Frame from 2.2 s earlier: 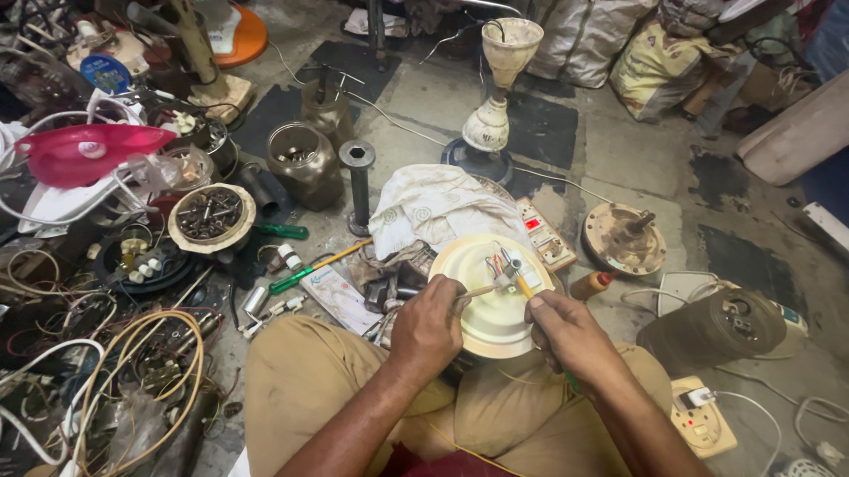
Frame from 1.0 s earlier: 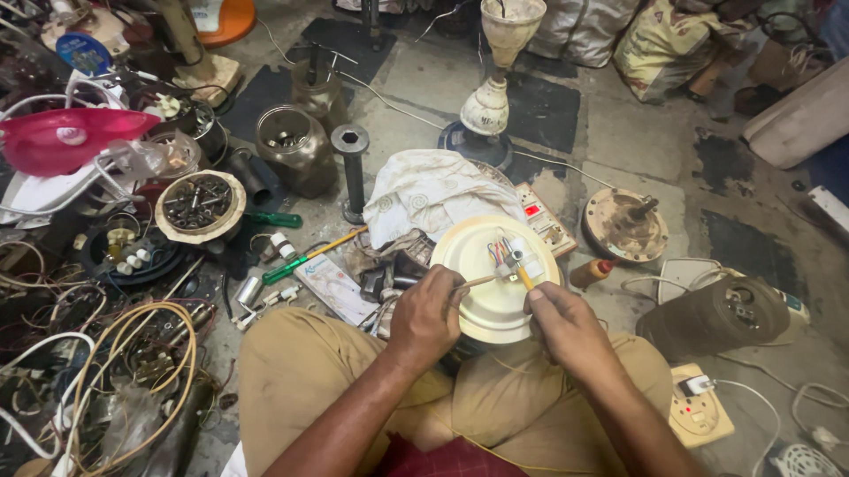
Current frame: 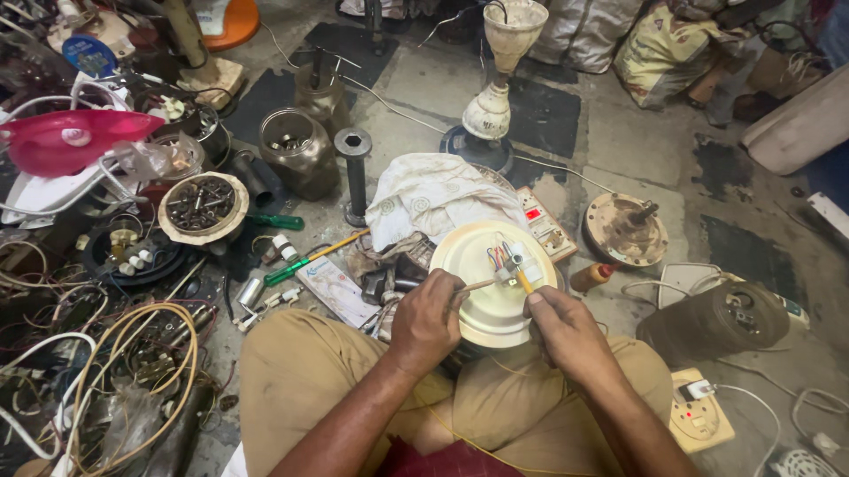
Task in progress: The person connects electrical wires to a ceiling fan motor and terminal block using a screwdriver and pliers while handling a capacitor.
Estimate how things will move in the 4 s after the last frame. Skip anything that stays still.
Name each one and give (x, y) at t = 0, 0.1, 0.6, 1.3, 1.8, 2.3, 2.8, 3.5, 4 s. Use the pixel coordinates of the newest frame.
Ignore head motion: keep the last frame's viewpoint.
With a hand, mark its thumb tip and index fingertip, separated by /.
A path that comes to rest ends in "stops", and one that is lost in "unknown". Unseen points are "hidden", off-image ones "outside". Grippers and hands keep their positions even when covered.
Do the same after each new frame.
cream ceiling fan motor: (492, 284) (492, 283) (493, 285) (494, 286) (494, 286) (495, 287) (502, 278) (501, 268) (483, 268)
thin brown stick tool: (479, 285) (479, 285) (479, 285) (481, 286) (479, 285) (480, 286) (485, 280) (321, 222) (404, 222)
left hand: (461, 294)/(458, 287) (461, 295)/(458, 288) (461, 295)/(459, 289) (462, 297)/(461, 289) (462, 296)/(460, 287) (462, 296)/(461, 289) (471, 289)/(467, 282) (320, 236)/(327, 240) (401, 236)/(422, 235)

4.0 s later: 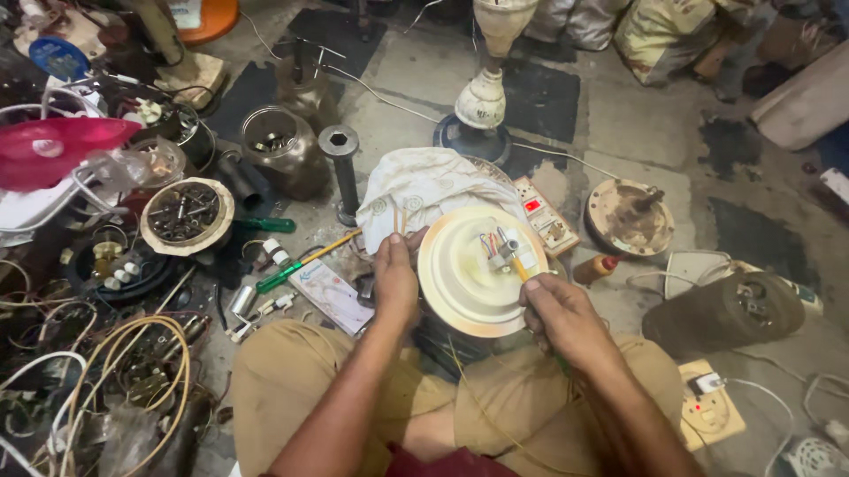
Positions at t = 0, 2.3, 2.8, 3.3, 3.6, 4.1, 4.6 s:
cream ceiling fan motor: (483, 270) (444, 229) stops
screwdriver with green handle and yellow shaft: (543, 309) hidden (508, 349) stops
thin brown stick tool: (399, 223) (47, 411) hidden hidden hidden hidden hidden
small metal pin: hidden hidden hidden (228, 352) (274, 330) (360, 290) (461, 243)
left hand: (396, 238)/(418, 235) (66, 407)/(59, 402) (232, 358)/(231, 347) (234, 352)/(228, 349) (313, 319)/(299, 311) (457, 295)/(459, 272) (449, 247)/(454, 232)

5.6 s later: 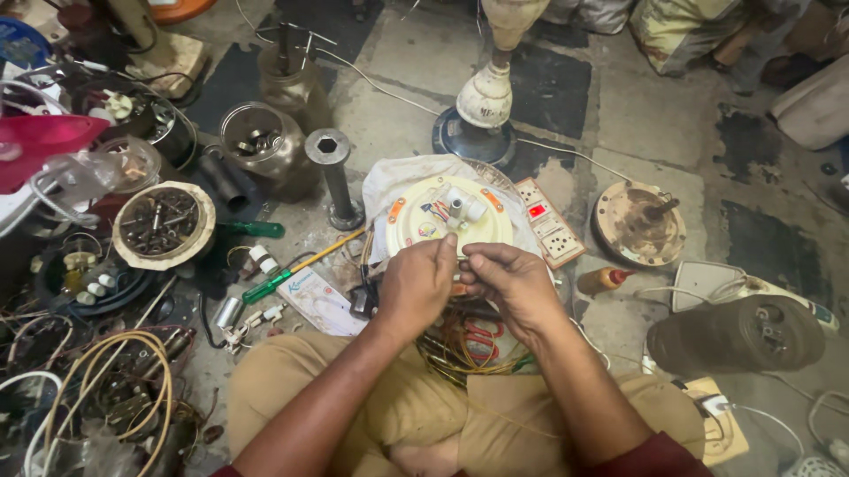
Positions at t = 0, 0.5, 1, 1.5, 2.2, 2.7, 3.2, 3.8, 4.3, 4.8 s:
small metal pin: (460, 257) (432, 208) (441, 199) (456, 210) (455, 211) (461, 211) (463, 209) (464, 211) (467, 212) (497, 240)
left hand: (454, 241)/(450, 258) (427, 215)/(424, 234) (435, 199)/(430, 197) (445, 204)/(440, 201) (452, 219)/(450, 204) (444, 217)/(451, 202) (443, 216)/(450, 201) (442, 221)/(451, 202) (446, 221)/(452, 200) (480, 259)/(499, 238)
right hand: (477, 260)/(468, 251) (489, 244)/(480, 236) (484, 219)/(484, 210) (484, 216)/(484, 206) (480, 216)/(481, 206) (484, 215)/(483, 206) (485, 215)/(480, 205) (486, 211)/(481, 206) (492, 212)/(489, 206) (504, 241)/(500, 233)

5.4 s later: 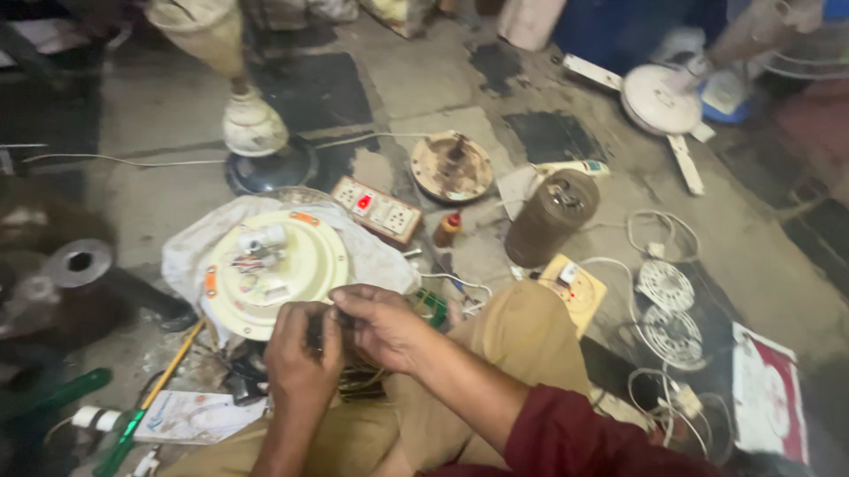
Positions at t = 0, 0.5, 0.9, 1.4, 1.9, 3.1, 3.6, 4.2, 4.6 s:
cream ceiling fan motor: (276, 272) (276, 272) (276, 272) (276, 272) (276, 272) (276, 272) (276, 272) (274, 301) (298, 284)
small metal pin: (333, 306) (323, 316) (304, 301) (270, 262) (268, 262) (270, 264) (269, 265) hidden hidden
left hand: (327, 313)/(321, 310) (319, 313)/(308, 319) (282, 302)/(274, 300) (261, 284)/(245, 264) (261, 286)/(245, 266) (256, 286)/(243, 271) (257, 299)/(245, 269) (256, 309)/(243, 270) (272, 249)/(276, 243)
right hand: (341, 294)/(334, 296) (336, 301)/(328, 309) (324, 280)/(320, 289) (291, 252)/(293, 244) (281, 247)/(286, 252) (290, 253)/(294, 251) (289, 251)/(298, 252) (297, 256)/(299, 254) (350, 274)/(357, 252)

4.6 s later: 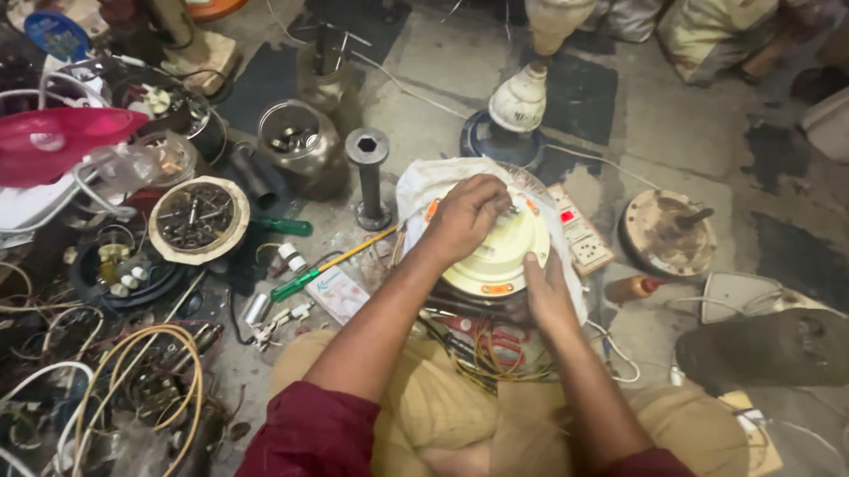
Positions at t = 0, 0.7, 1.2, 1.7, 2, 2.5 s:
cream ceiling fan motor: (491, 241) (496, 235) (490, 238) (483, 229) (489, 223) (489, 223)
left hand: (505, 202)/(507, 199) (505, 167)/(496, 185) (499, 171)/(494, 185) (486, 199)/(479, 186) (302, 223)/(298, 211) (307, 282)/(309, 266)
right hand: (533, 260)/(543, 245) (553, 241)/(534, 247) (546, 252)/(534, 249) (531, 291)/(539, 288) (499, 363)/(503, 346) (497, 364)/(494, 340)

